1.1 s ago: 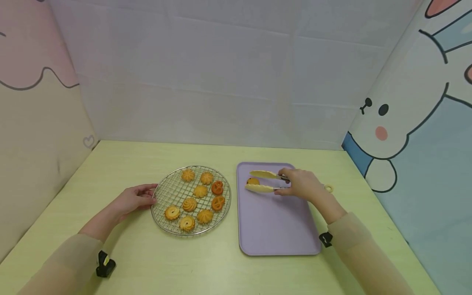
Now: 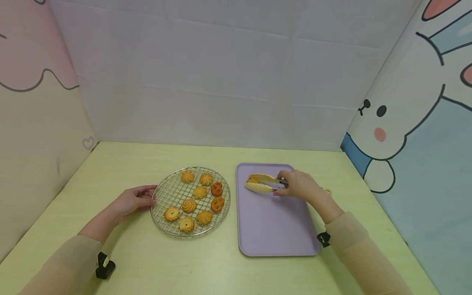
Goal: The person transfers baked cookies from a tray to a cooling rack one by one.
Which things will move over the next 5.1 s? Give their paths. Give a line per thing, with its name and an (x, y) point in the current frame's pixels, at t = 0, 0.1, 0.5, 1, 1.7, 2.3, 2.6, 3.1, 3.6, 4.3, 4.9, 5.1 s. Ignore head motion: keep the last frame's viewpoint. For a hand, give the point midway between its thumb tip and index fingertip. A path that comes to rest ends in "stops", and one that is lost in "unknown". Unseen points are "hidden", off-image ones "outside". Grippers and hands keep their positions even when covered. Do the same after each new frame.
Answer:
yellow-tipped metal tongs: (273, 184) (273, 184) (273, 184) (273, 185) (269, 181) (257, 178) (248, 178) (231, 180) (213, 185) (197, 193) stops
flat oval golden cookie: (253, 181) (253, 181) (254, 180) (255, 180) (250, 177) (237, 173) (226, 173) (208, 176) (191, 182) (178, 190) stops
right hand: (275, 188) (275, 188) (275, 188) (275, 189) (271, 186) (260, 182) (250, 181) (233, 184) (216, 188) (199, 195) stops

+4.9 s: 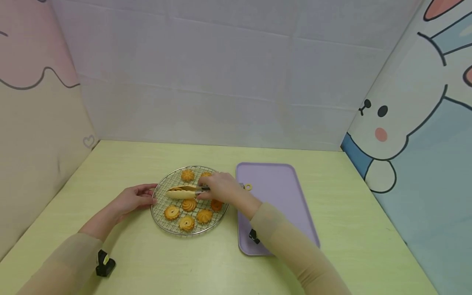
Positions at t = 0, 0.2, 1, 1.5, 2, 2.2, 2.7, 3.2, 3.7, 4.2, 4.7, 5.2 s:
yellow-tipped metal tongs: (195, 193) (195, 192) (201, 185) (213, 180) (234, 174) (243, 172) (273, 167) (299, 165) (316, 163) (320, 168) (322, 173) (324, 174)
right hand: (196, 194) (197, 193) (203, 185) (216, 181) (237, 176) (246, 176) (275, 172) (301, 171) (318, 168) (321, 171) (324, 175) (326, 177)

